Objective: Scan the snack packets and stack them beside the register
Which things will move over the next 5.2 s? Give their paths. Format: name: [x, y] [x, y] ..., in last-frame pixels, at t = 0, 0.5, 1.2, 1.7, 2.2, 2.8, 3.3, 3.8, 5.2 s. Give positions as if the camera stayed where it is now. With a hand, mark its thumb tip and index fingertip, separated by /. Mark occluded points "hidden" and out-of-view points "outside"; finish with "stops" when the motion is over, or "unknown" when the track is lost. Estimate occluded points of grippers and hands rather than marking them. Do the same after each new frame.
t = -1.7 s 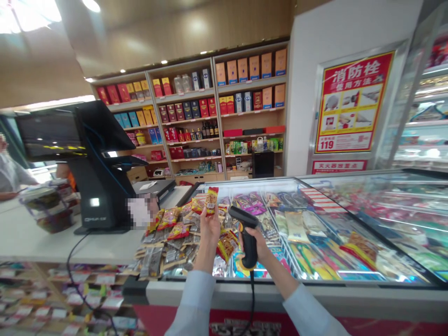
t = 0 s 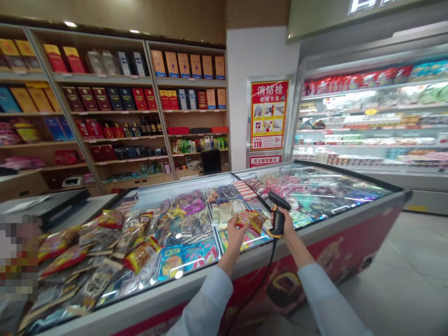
black barcode scanner: [278, 214] [279, 219] hidden hidden [202, 213] [167, 232] [166, 228] [167, 230] [164, 229]
clear brown snack packet: hidden hidden hidden hidden hidden [83, 236] [97, 226] [93, 226] [89, 231]
left hand: [248, 223]/[239, 213] [249, 230]/[244, 217] [247, 229]/[240, 215] [184, 215]/[178, 201] [115, 222]/[110, 211] [113, 234]/[81, 232] [108, 229]/[97, 215] [102, 230]/[78, 222] [100, 230]/[80, 223]

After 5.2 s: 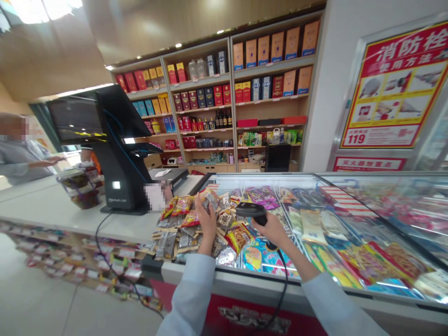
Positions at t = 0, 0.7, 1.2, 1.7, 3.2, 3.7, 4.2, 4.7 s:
black barcode scanner: [260, 221] [405, 240] outside outside hidden [286, 225] [262, 237] [262, 235]
clear brown snack packet: [207, 203] [300, 219] [364, 234] [373, 244] hidden [372, 265] stops
clear dark snack packet with tan label: hidden hidden hidden hidden hidden hidden [222, 222] [216, 215]
left hand: [210, 204]/[199, 194] [302, 219]/[294, 203] [377, 245]/[353, 222] [392, 256]/[373, 235] [292, 211]/[284, 200] [218, 208]/[215, 202] [231, 227]/[223, 211] [220, 220]/[214, 205]
right hand: [253, 220]/[256, 221] [381, 227]/[385, 235] outside outside unknown

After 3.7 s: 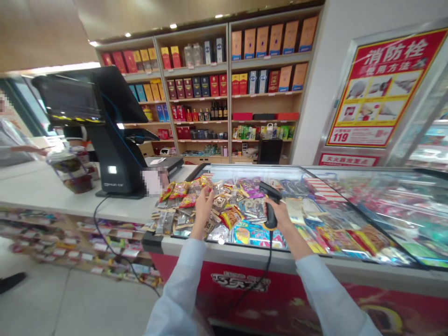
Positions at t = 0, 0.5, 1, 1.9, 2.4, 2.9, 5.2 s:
black barcode scanner: [271, 204] [251, 215] [251, 214] [250, 213] [249, 213] [244, 211] [391, 236]
clear dark snack packet with tan label: hidden [216, 204] [211, 197] [204, 196] [200, 199] [203, 187] [342, 225]
left hand: [213, 192]/[210, 187] [224, 208]/[218, 195] [215, 202]/[209, 189] [201, 199]/[200, 192] [196, 200]/[190, 192] [196, 188]/[196, 179] [337, 235]/[338, 219]
right hand: [263, 198]/[267, 203] [244, 207]/[245, 212] [245, 205]/[246, 212] [242, 206]/[245, 213] [240, 207]/[244, 215] [235, 208]/[240, 212] [381, 225]/[383, 231]

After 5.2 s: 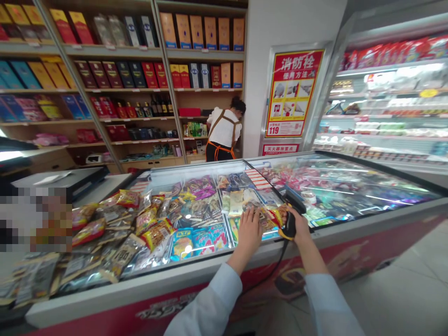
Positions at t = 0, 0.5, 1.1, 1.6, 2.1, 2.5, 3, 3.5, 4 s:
black barcode scanner: [291, 214] [296, 216] [246, 209] [183, 213] [167, 224] [168, 223] [164, 225] stops
clear silvery snack packet: hidden hidden hidden [104, 220] [107, 216] [108, 213] [118, 209] stops
left hand: [258, 223]/[259, 208] [253, 220]/[252, 204] [173, 210]/[162, 192] [107, 218]/[91, 206] [121, 219]/[110, 211] [117, 220]/[115, 209] [112, 225]/[119, 209] stops
right hand: [285, 206]/[287, 211] [291, 207]/[293, 210] [239, 202]/[242, 204] [174, 207]/[179, 212] [158, 217]/[163, 223] [157, 216]/[163, 221] [154, 217]/[161, 222] stops

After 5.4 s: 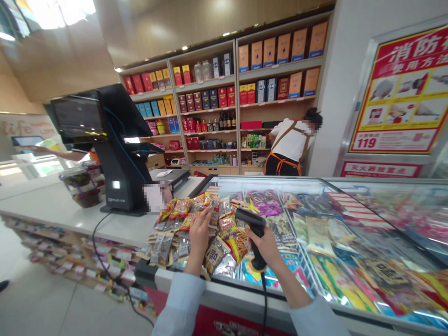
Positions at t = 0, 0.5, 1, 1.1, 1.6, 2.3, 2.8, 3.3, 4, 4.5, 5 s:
black barcode scanner: [256, 238] [255, 237] [307, 247] [331, 253] outside outside outside [379, 272] [258, 239] [249, 247] [251, 247]
clear silvery snack packet: [211, 209] [212, 211] [228, 206] [239, 215] [357, 272] [368, 274] [369, 273] [366, 276] stops
yellow and red snack packet: [188, 223] [188, 223] [188, 223] [188, 223] [188, 223] [188, 223] [188, 223] [188, 223] [192, 221] [195, 222] [197, 221]
left hand: [204, 222]/[213, 210] [204, 222]/[213, 210] [224, 221]/[232, 209] [247, 227]/[253, 216] [348, 282]/[353, 262] [355, 295]/[379, 278] [358, 295]/[374, 276] [282, 247]/[281, 227] [198, 225]/[193, 215] [202, 228]/[192, 218] [202, 227]/[194, 220]
right hand: [243, 228]/[249, 241] [243, 226]/[248, 238] [291, 232]/[296, 241] [317, 236]/[320, 245] outside outside outside unknown

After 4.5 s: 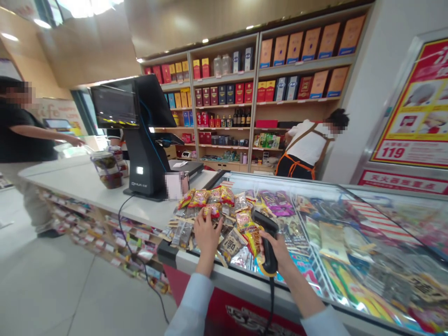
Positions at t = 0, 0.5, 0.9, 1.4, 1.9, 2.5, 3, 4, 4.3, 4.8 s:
yellow and red snack packet: [212, 213] [213, 212] [215, 201] [213, 207] [218, 207] [223, 205] [223, 206] [220, 209] stops
left hand: [219, 218]/[210, 208] [220, 218]/[212, 211] [218, 209]/[212, 203] [207, 206]/[210, 200] [215, 213]/[216, 201] [221, 215]/[216, 201] [222, 216]/[218, 203] [228, 218]/[213, 203] [225, 219]/[215, 204] [224, 219]/[215, 204]

